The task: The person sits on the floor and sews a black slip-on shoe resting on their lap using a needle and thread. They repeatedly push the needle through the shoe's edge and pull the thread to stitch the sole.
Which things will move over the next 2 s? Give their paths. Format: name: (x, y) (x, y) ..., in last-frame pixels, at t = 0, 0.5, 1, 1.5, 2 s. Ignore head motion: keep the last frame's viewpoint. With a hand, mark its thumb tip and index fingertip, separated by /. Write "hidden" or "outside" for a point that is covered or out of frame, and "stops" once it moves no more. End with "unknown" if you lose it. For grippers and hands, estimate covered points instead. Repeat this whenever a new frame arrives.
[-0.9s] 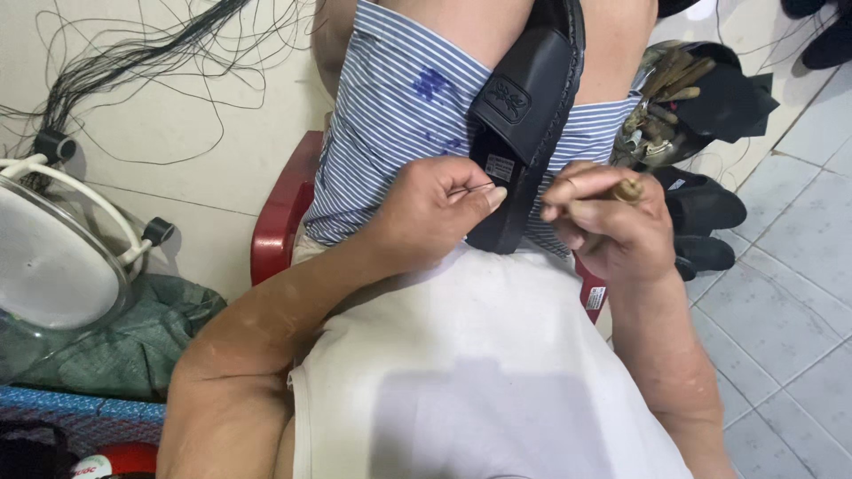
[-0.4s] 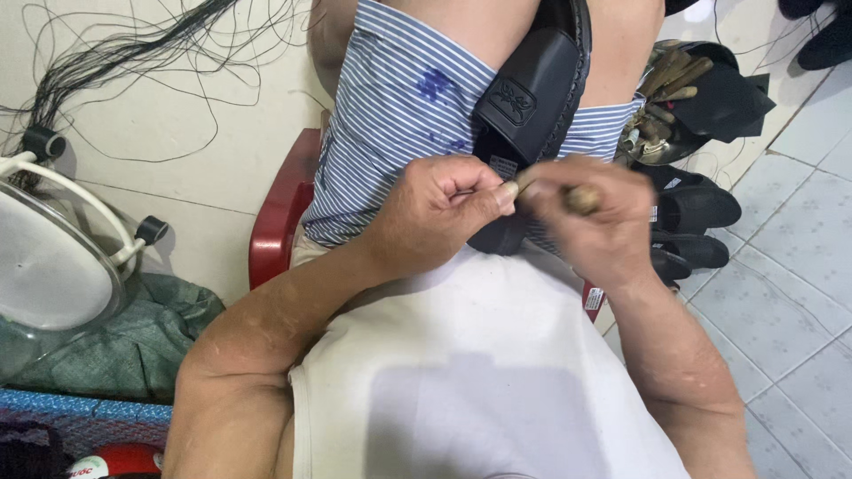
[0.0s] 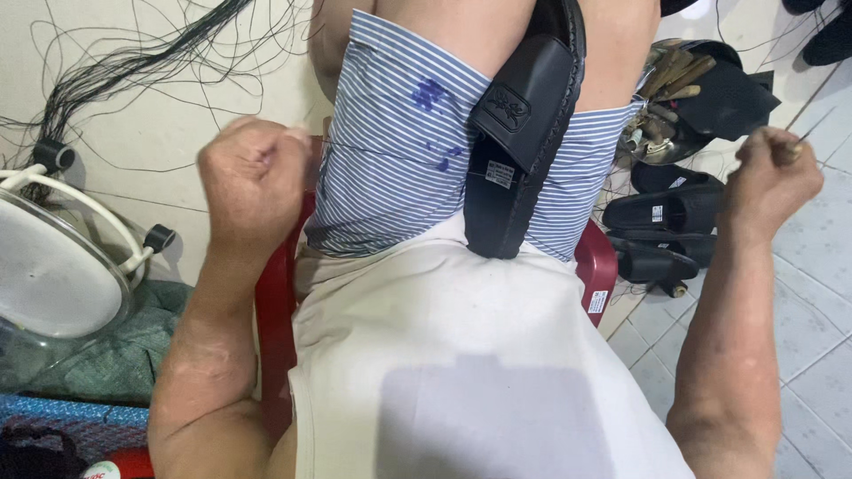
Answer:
wooden-handled sewing awl: (788, 150) (600, 197) (640, 206) (570, 198) (569, 199)
black stitching thread: (532, 180) (558, 187) (588, 169) hidden hidden
left hand: (301, 126)/(299, 168) (486, 210)/(502, 221) (525, 191)/(542, 192) (246, 104)/(221, 86) (517, 228)/(509, 187)
right hand: (752, 142)/(758, 132) (606, 186)/(579, 173) (563, 201)/(583, 225) (571, 211)/(569, 194) (581, 205)/(565, 196)

